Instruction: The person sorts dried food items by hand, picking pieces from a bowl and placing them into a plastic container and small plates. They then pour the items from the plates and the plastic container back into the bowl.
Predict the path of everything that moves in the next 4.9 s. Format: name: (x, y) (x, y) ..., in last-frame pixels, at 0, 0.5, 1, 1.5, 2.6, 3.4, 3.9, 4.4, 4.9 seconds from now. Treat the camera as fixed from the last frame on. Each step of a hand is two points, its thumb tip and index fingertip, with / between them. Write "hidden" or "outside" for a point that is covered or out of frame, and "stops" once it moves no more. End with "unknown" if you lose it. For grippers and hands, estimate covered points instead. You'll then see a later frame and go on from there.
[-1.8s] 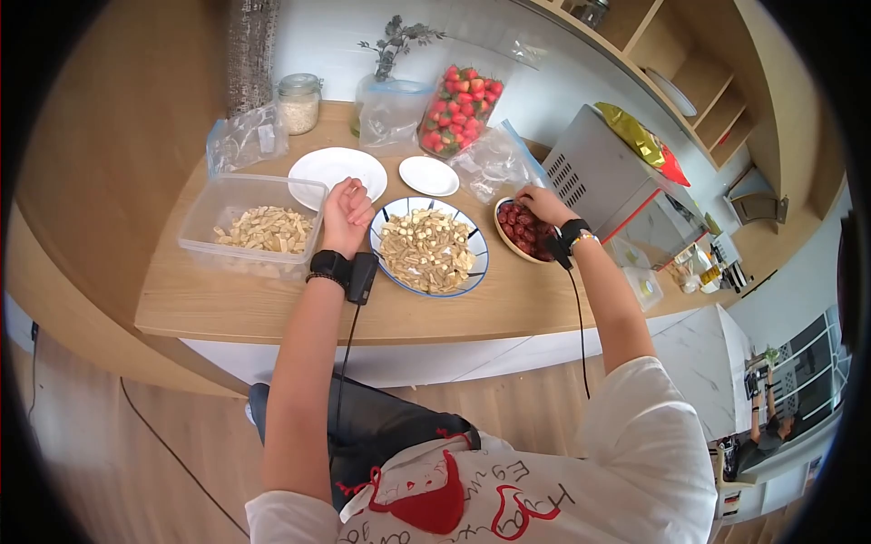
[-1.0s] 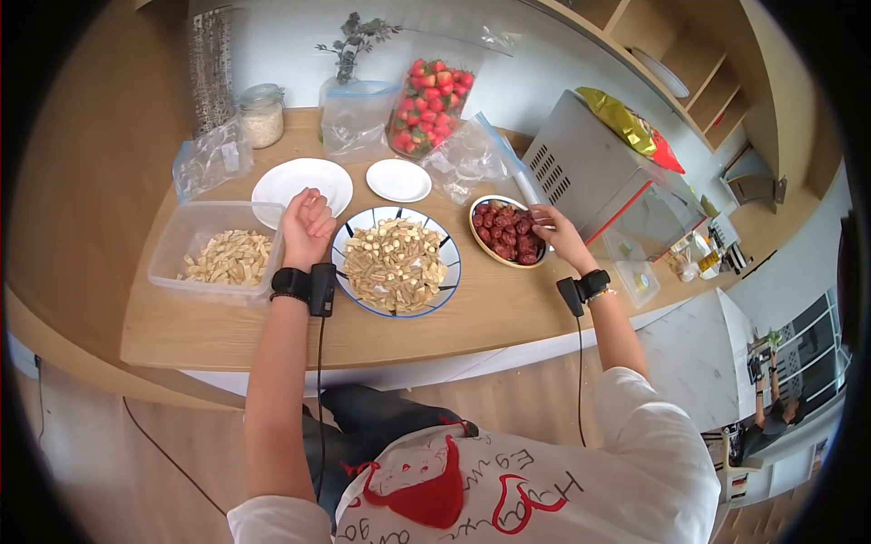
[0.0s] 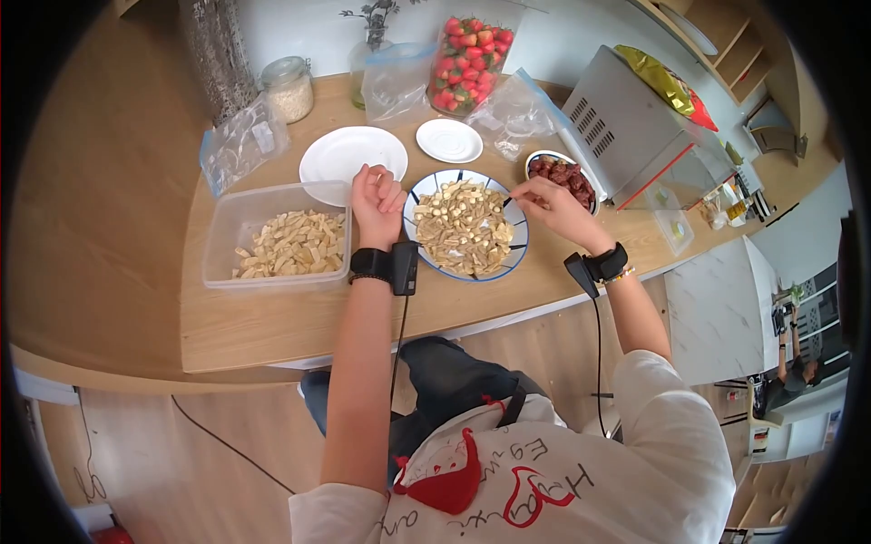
right hand: (526, 203)/(519, 194) (487, 195)/(479, 186) (472, 179)/(463, 170) (477, 176)/(474, 171) (479, 198)/(473, 193) (469, 220)/(456, 210) (468, 209)/(460, 205) (461, 191)/(455, 195) (452, 190)/(440, 190)

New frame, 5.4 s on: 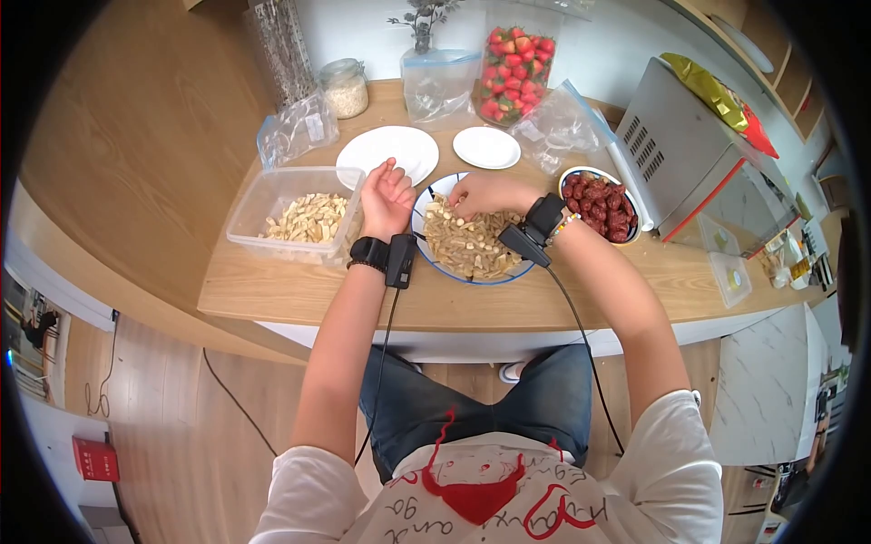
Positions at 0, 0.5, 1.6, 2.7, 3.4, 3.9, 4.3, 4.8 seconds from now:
handful of white lotus seeds: hidden (461, 223) (486, 208) (491, 150) (477, 149) stops
right hand: (455, 214)/(456, 209) (466, 228)/(463, 219) (465, 200)/(470, 206) (477, 140)/(475, 143) (475, 198)/(461, 183) (460, 215)/(456, 207) (471, 183)/(466, 183) (466, 215)/(466, 222)

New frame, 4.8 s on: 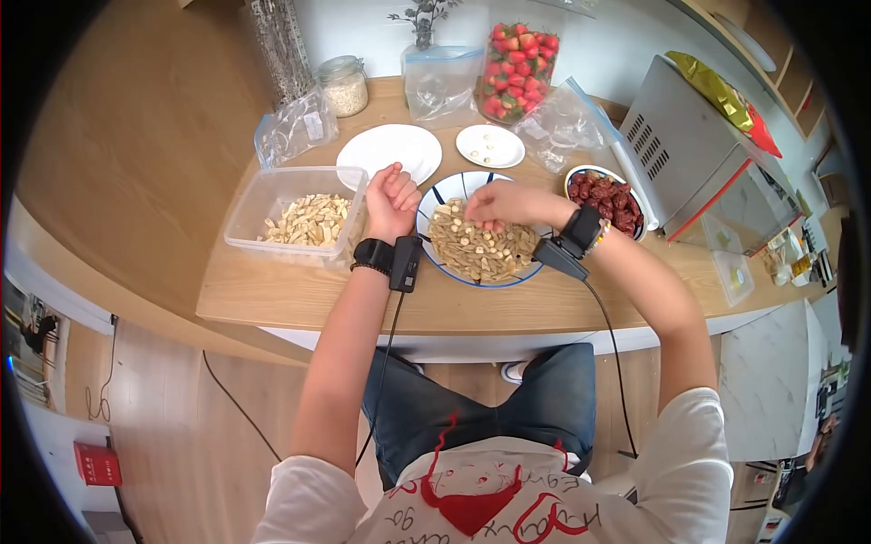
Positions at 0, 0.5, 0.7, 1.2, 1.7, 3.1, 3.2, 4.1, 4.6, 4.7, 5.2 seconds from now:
handful of white lotus seeds: hidden (459, 224) (451, 226) (457, 222) (449, 221) (486, 143) stops
handful of white lotus seeds: hidden hidden hidden hidden hidden hidden hidden (511, 221) (512, 213) (511, 212) (492, 202)
right hand: (472, 216)/(472, 223) (467, 227)/(460, 224) (461, 232)/(457, 223) (458, 218)/(456, 218) (452, 225)/(454, 220) (517, 211)/(508, 199) (512, 225)/(500, 206) (511, 235)/(512, 220) (509, 205)/(517, 216) (510, 204)/(515, 214) (509, 208)/(494, 205)

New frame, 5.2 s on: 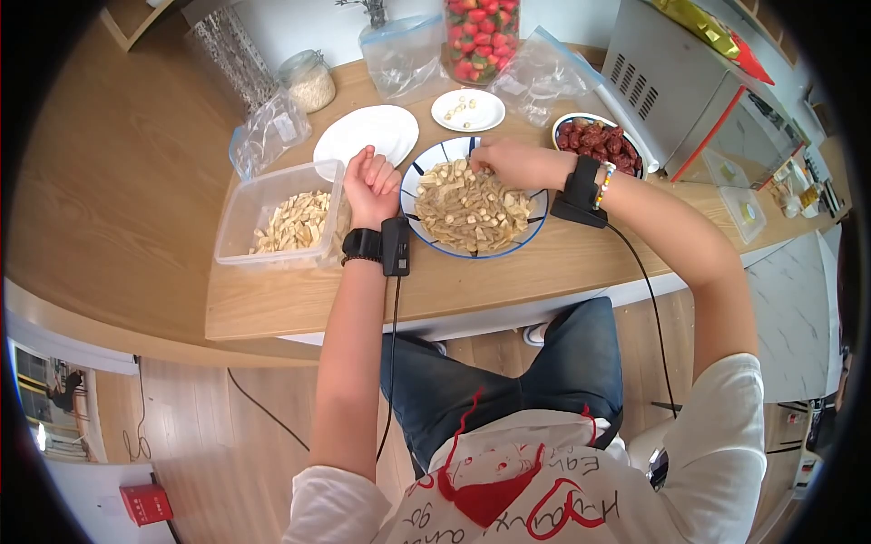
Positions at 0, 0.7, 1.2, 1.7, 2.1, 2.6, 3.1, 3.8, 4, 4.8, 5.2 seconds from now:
handful of white lotus seeds: (476, 167) (471, 173) (486, 133) (460, 108) stops
handful of white lotus seeds: hidden hidden hidden hidden hidden (461, 181) (465, 155) (441, 177) (438, 180) (440, 184) (460, 152)
right hand: (496, 170)/(479, 170) (483, 185)/(479, 170) (486, 124)/(479, 129) (484, 107)/(479, 100) (469, 184)/(459, 172) (471, 184)/(465, 178) (469, 153)/(459, 153) (444, 187)/(446, 176) (445, 187)/(445, 181) (446, 194)/(444, 179) (455, 140)/(450, 145)

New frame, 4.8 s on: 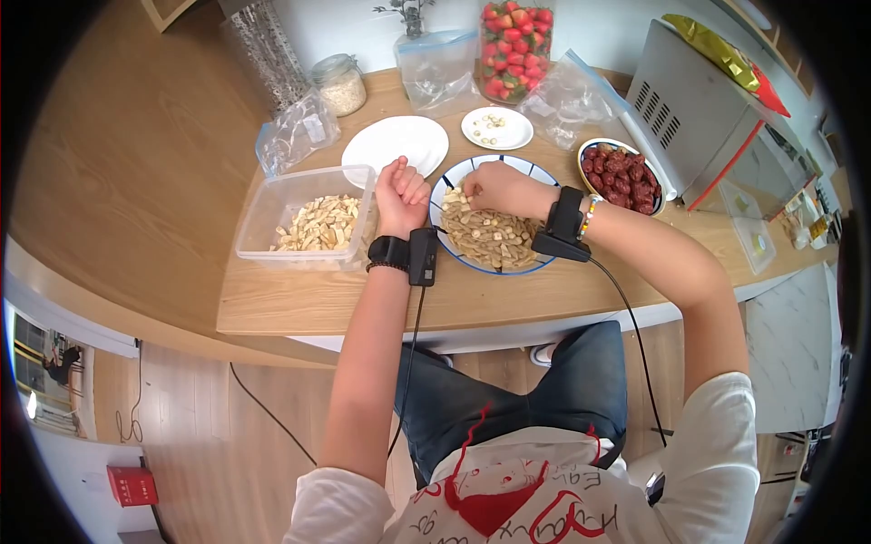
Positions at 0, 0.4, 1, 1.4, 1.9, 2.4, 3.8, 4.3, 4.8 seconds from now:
handful of white lotus seeds: (468, 199) (491, 169) (495, 134) stops
right hand: (474, 209)/(472, 194) (487, 157)/(481, 161) (513, 105)/(514, 113) (501, 206)/(489, 189) (470, 212)/(466, 197) (476, 212)/(472, 208) (469, 191)/(472, 191) (470, 192)/(477, 193) (469, 201)/(471, 198)

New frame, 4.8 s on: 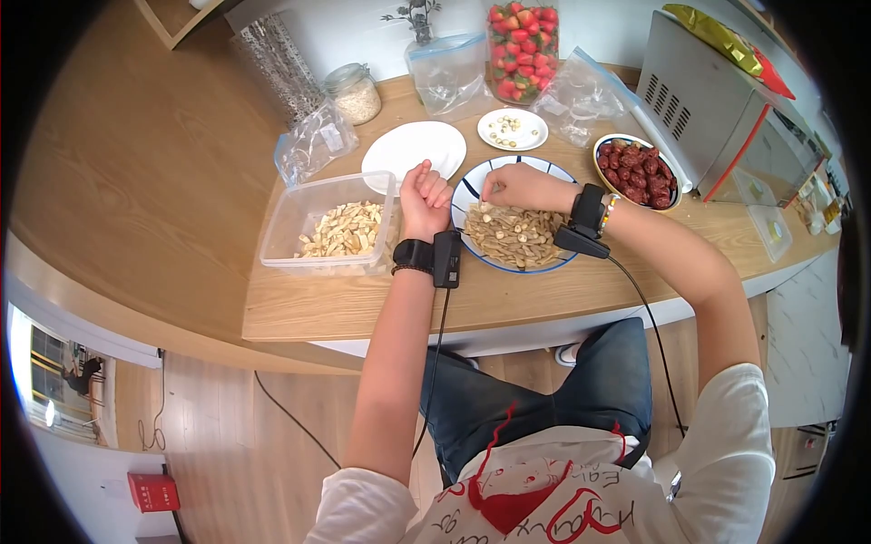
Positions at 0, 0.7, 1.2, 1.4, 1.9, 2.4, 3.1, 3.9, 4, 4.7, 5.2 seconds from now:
handful of white lotus seeds: (486, 204) (486, 204) (484, 216) (489, 222) (514, 125) (504, 127) stops
handful of white lotus seeds: hidden hidden hidden hidden hidden hidden (523, 231) (552, 184) stops
right hand: (489, 202)/(491, 200) (493, 204)/(499, 203) (486, 217)/(494, 211) (488, 225)/(493, 217) (517, 121)/(528, 126) (528, 114)/(517, 111) (530, 242)/(520, 231) (545, 151)/(527, 163) (542, 150)/(525, 164) (540, 158)/(523, 167) (538, 164)/(526, 171)

